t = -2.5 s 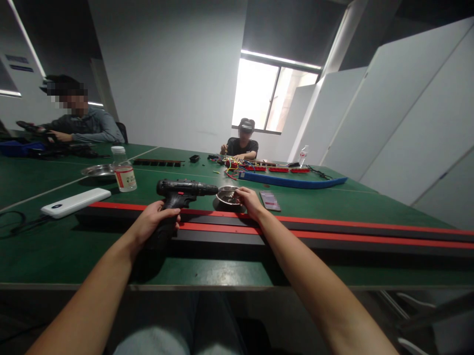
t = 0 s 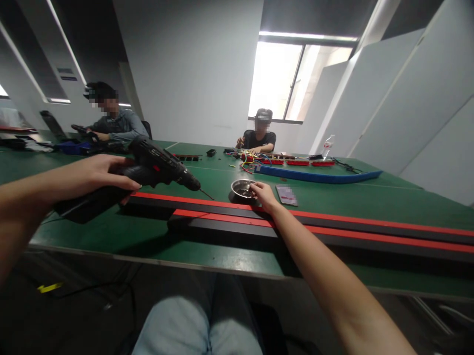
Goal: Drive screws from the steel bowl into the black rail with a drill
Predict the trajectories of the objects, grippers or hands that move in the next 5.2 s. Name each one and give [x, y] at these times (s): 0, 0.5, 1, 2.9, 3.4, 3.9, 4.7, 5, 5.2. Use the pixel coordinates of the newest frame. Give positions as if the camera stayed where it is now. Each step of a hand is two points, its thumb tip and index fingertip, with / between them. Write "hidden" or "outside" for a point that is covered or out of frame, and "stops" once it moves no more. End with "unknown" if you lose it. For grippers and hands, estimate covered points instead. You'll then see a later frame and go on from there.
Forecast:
black cordless drill: [142, 172] [145, 171] [182, 163] hidden hidden [173, 209] [205, 187] stops
long black rail with red stripe: [330, 239] [330, 239] [330, 239] [357, 245] [359, 245] [316, 238] [289, 235] stops
left hand: [139, 183]/[140, 173] [132, 168]/[131, 155] [172, 178]/[168, 163] unknown
right hand: [248, 185]/[249, 189] [248, 185]/[249, 188] [248, 187]/[247, 190] [349, 228]/[348, 233] [349, 226]/[346, 231] [305, 222]/[302, 225] [250, 186]/[252, 189] [247, 187]/[251, 188] [245, 200]/[238, 195]

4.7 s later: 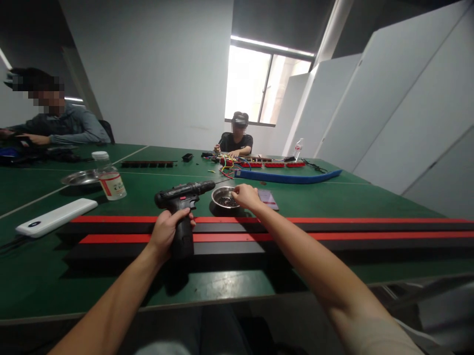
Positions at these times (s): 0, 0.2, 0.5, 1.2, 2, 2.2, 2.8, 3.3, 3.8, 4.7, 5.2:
black cordless drill: [180, 204] [178, 203] [179, 203] [186, 205] [192, 208] [193, 209] [197, 209] stops
left hand: [193, 209]/[191, 215] [190, 207]/[191, 214] [193, 208]/[192, 215] [196, 212]/[195, 218] [200, 217]/[197, 219] [200, 217]/[198, 220] [205, 218]/[201, 223] [204, 218]/[201, 224] [207, 220]/[202, 223] stops
right hand: [231, 194]/[233, 198] [228, 195]/[232, 195] [227, 208]/[219, 204] [228, 198]/[227, 201] [247, 197]/[246, 198] [247, 198]/[250, 203] [246, 201]/[246, 206] [248, 197]/[245, 203] stops

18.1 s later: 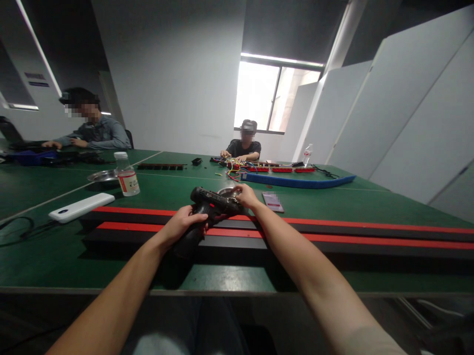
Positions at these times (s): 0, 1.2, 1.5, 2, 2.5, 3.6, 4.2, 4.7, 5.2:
black cordless drill: [204, 207] [204, 207] [204, 207] [203, 207] [204, 207] [204, 207] [197, 202] stops
left hand: [210, 216]/[207, 218] [209, 216]/[206, 217] [209, 215]/[206, 218] [209, 216]/[206, 218] [209, 216]/[205, 218] [210, 215]/[207, 218] [202, 212]/[202, 217] [199, 211]/[200, 214] [198, 211]/[200, 214]
right hand: [238, 198]/[231, 194] [238, 185]/[238, 184] [233, 203]/[230, 202] [232, 208]/[235, 208] [234, 206]/[233, 206] [232, 196]/[230, 195] [252, 199]/[255, 196] [254, 201]/[257, 201] [254, 202]/[255, 203]

